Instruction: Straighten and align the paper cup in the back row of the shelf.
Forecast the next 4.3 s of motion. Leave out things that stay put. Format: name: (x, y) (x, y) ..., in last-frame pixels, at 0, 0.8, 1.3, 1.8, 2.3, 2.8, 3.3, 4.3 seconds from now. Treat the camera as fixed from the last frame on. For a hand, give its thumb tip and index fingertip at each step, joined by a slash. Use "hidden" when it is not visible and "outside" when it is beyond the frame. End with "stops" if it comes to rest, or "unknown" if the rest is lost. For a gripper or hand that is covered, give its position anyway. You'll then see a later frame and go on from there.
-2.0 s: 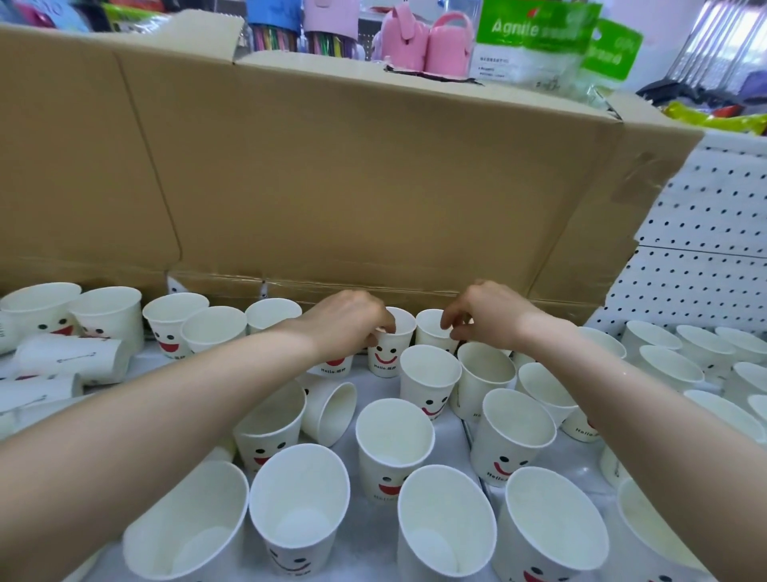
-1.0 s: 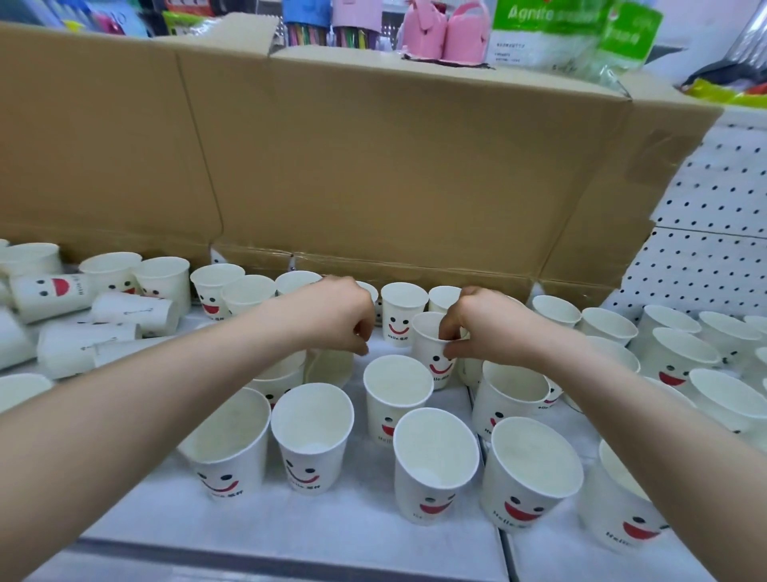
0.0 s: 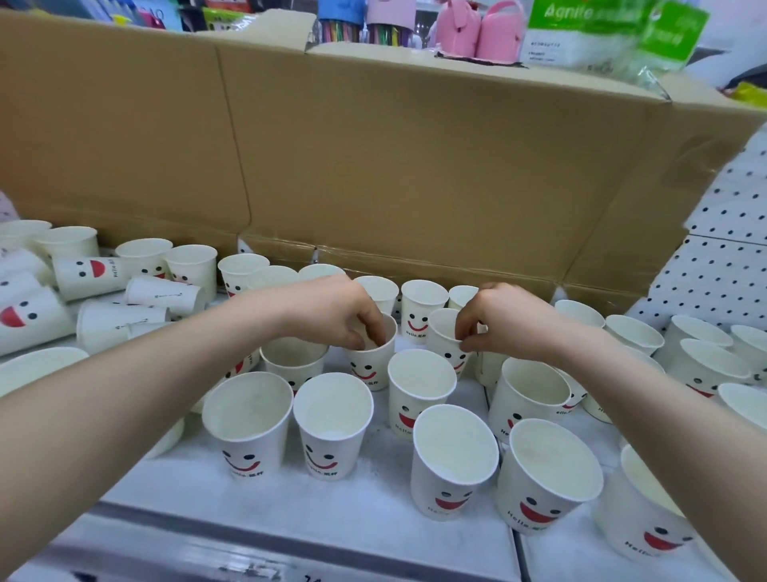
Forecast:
white smiley paper cup: hidden (264, 330) (264, 330) (251, 320) (302, 326) (299, 333) stops
white smiley paper cup: (162, 296) (162, 296) (162, 296) (162, 296) (162, 296) (162, 296) (166, 296) (214, 299)
left hand: (359, 337)/(385, 343) (293, 308)/(306, 311) (230, 318)/(269, 300) (248, 302)/(257, 303) (268, 303)/(285, 300) (150, 289)/(179, 273) (137, 284)/(129, 265) (174, 280)/(192, 268)
right hand: (462, 345)/(458, 342) (422, 345)/(426, 342) (319, 337)/(324, 333) (344, 338)/(340, 331) (328, 308)/(318, 302) (261, 287)/(249, 279) (282, 279)/(274, 285) (235, 297)/(227, 283)

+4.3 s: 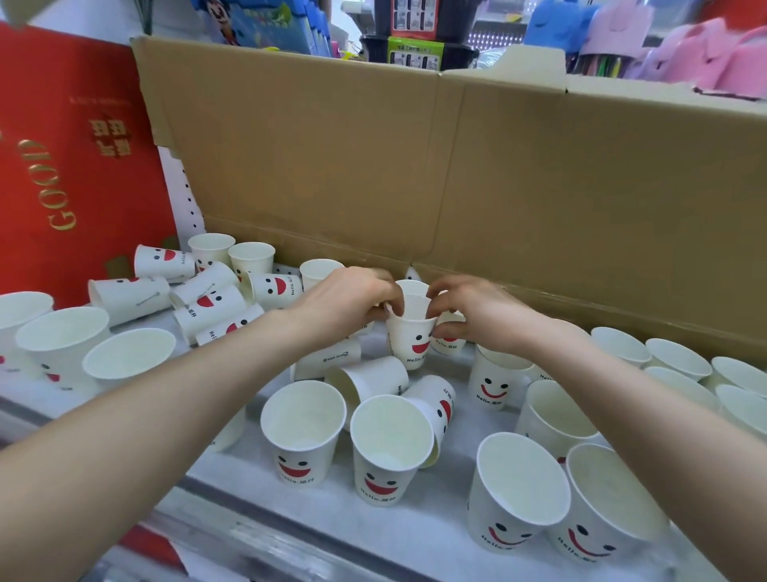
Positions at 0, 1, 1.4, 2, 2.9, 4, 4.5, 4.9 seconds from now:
white smiley paper cup: (326, 358) (363, 321) (364, 323) hidden hidden (358, 328) stops
white smiley paper cup: (369, 382) (369, 382) (369, 382) (361, 361) (367, 363) (363, 365) stops
white smiley paper cup: (431, 408) (431, 408) (431, 408) (418, 392) (461, 381) (447, 390) (445, 384) hidden
left hand: (379, 312)/(396, 301) (332, 302)/(349, 305) (326, 305)/(362, 313) (357, 344)/(377, 344) (364, 326)/(378, 324) (343, 325)/(364, 321) (253, 270)/(269, 259) (215, 300)/(245, 290)
right hand: (435, 334)/(423, 318) (440, 339)/(451, 336) (433, 339)/(432, 327) (411, 391)/(418, 382) (465, 342)/(452, 343) (447, 347)/(436, 347) (365, 276)/(352, 271) (278, 268)/(249, 269)

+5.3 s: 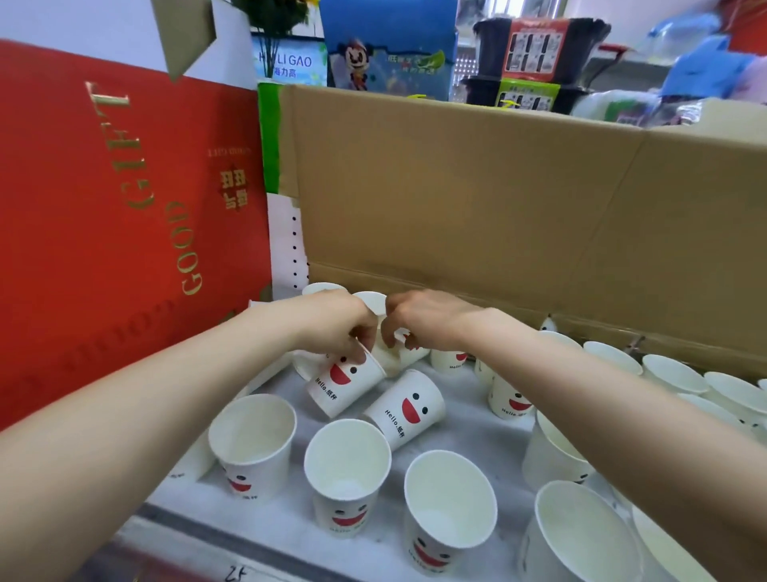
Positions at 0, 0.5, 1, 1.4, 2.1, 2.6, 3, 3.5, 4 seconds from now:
white smiley paper cup: (345, 382) (370, 376) (366, 373) (364, 375) (372, 387) (384, 391) stops
white smiley paper cup: (405, 409) (405, 409) (405, 409) (405, 409) (454, 414) (453, 407) stops
white smiley paper cup: (273, 317) (273, 317) (273, 317) (273, 317) (273, 317) (273, 317) (289, 322) (294, 329) (285, 304)
white smiley paper cup: (307, 362) (307, 362) (307, 362) (307, 362) (307, 362) (307, 362) (307, 362) (338, 366) (334, 334)
left hand: (363, 358)/(366, 350) (355, 370)/(360, 362) (352, 374)/(358, 366) (357, 373)/(362, 365) (361, 390)/(368, 385) (284, 326)/(301, 297) (281, 333)/(293, 304) (275, 342)/(284, 315) (244, 296)/(284, 263)
right hand: (410, 342)/(394, 345) (420, 336)/(406, 340) (420, 327)/(424, 325) (424, 349)/(442, 345) (472, 409)/(456, 394) (375, 328)/(366, 323) (360, 354)/(371, 357) (348, 341)/(370, 334) (351, 330)/(353, 328)

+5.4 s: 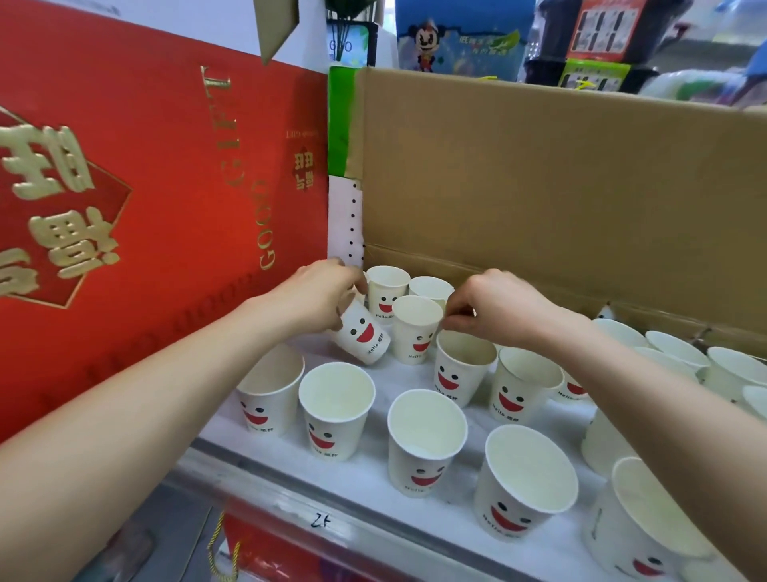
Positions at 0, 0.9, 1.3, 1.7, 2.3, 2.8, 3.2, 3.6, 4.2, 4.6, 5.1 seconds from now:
white smiley paper cup: (415, 328) (415, 328) (415, 328) (415, 328) (415, 328) (408, 328) (415, 334) (418, 327) (404, 346) (377, 354) (367, 355)
white smiley paper cup: (360, 330) (350, 329) (350, 329) (350, 329) (350, 329) (358, 332) (368, 336) (322, 329) (315, 344) (312, 340) (309, 345)
left hand: (333, 320)/(361, 292) (316, 320)/(326, 313) (278, 398)/(299, 338) (264, 386)/(285, 329) (297, 341)/(297, 290) (359, 331)/(371, 290) (359, 335)/(370, 289) (323, 330)/(348, 290) (326, 344)/(328, 303) (316, 344)/(330, 304) (320, 335)/(344, 312)
right hand: (444, 320)/(457, 326) (403, 337)/(401, 342) (307, 439)/(337, 379) (314, 427)/(322, 363) (357, 347)/(362, 296) (408, 327)/(407, 288) (390, 332)/(390, 305) (407, 335)/(400, 292) (387, 347)/(384, 304) (347, 349)/(363, 310) (333, 343)/(367, 326)

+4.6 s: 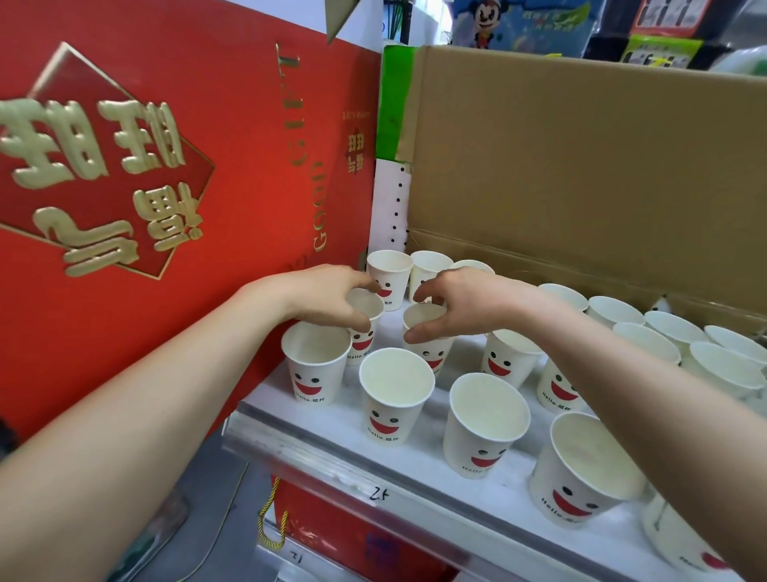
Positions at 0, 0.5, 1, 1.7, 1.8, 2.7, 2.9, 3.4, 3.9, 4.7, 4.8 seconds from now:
white smiley paper cup: hidden hidden (565, 267) (565, 267) (565, 267) (565, 267) (546, 266) (514, 247) (448, 280) (446, 298) (440, 297)
white smiley paper cup: (388, 277) (388, 277) (391, 277) (393, 268) (395, 268) (398, 253) stops
white smiley paper cup: (429, 270) (429, 270) (429, 270) (434, 262) (436, 261) (459, 252) stops
white smiley paper cup: (473, 268) (473, 268) (473, 268) (473, 268) (473, 268) (490, 286) (495, 282) (441, 237) (388, 277) (398, 286) (398, 284)
left hand: (369, 326)/(380, 287) (375, 316)/(394, 295) (396, 258)/(402, 220) (400, 267)/(392, 253) (401, 266)/(395, 250) (477, 294)/(500, 272) (483, 287)/(488, 281) (420, 243)/(423, 237) (361, 279)/(380, 279) (395, 290)/(395, 285) (386, 289)/(390, 285)
right hand: (402, 331)/(413, 294) (388, 325)/(417, 310) (466, 254)/(462, 233) (442, 270)/(439, 273) (443, 270)/(441, 274) (521, 296)/(528, 293) (530, 299)/(532, 297) (517, 249)/(518, 253) (455, 275)/(458, 279) (465, 289)/(461, 292) (464, 288)/(457, 290)

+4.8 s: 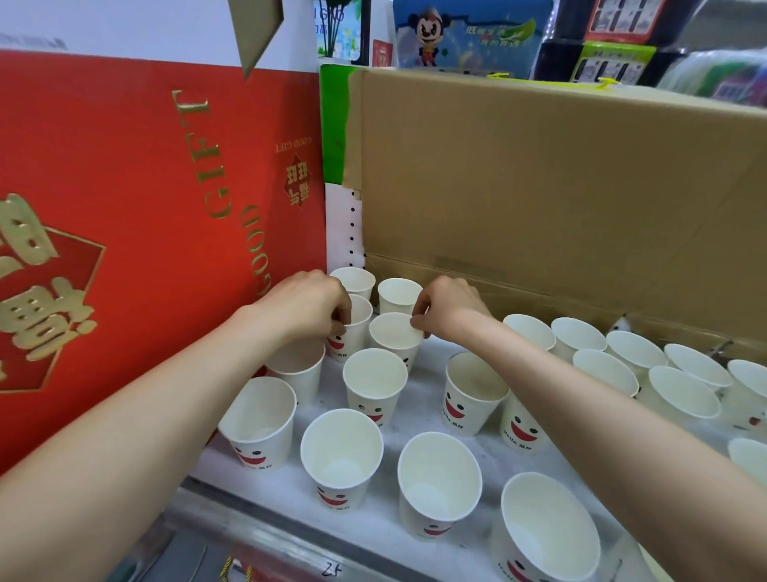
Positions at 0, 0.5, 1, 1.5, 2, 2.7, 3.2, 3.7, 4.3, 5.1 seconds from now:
white smiley paper cup: (529, 331) (529, 331) (529, 331) (529, 331) (520, 335) (475, 325) (474, 324) (473, 322) (481, 334) (481, 334)
white smiley paper cup: (525, 421) (525, 421) (525, 421) (525, 421) (525, 421) (525, 421) (525, 421) (525, 421) (537, 416) (531, 399)
white smiley paper cup: (578, 335) (578, 335) (578, 335) (578, 335) (558, 329) (511, 338) (528, 341) (511, 334) (525, 341) (525, 341)
left hand: (339, 328)/(344, 323) (340, 329)/(341, 326) (345, 334)/(351, 330) (438, 324)/(456, 308) (487, 322)/(479, 322) (454, 320)/(459, 316) (458, 320)/(460, 317) (456, 316)/(454, 317) (486, 352)/(506, 338) (472, 381)/(472, 372)
right hand: (421, 321)/(415, 324) (409, 313)/(408, 313) (400, 373)/(415, 379) (577, 323)/(555, 326) (575, 348)/(558, 352) (533, 341)/(521, 339) (558, 343)/(533, 342) (533, 339)/(533, 341) (538, 376)/(528, 365) (526, 417)/(534, 409)

